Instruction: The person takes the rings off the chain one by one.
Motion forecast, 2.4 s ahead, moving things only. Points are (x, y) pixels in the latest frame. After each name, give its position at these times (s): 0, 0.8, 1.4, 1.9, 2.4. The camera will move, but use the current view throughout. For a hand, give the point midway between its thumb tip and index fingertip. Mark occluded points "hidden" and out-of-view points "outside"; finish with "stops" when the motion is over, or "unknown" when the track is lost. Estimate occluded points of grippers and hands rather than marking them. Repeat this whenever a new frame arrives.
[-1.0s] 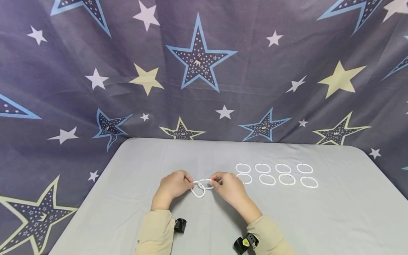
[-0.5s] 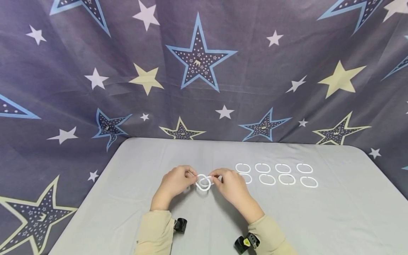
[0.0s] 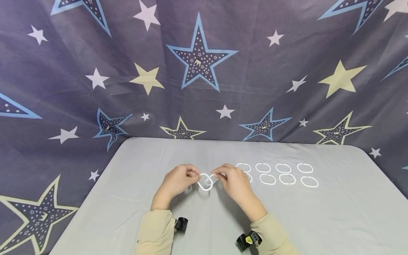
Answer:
white plastic oval ring: (205, 182) (205, 178) (206, 176) (208, 176) (214, 177)
white plastic oval ring: (210, 179) (219, 172) (224, 167) stops
right hand: (209, 174) (219, 168) (225, 165) (225, 165) (231, 168)

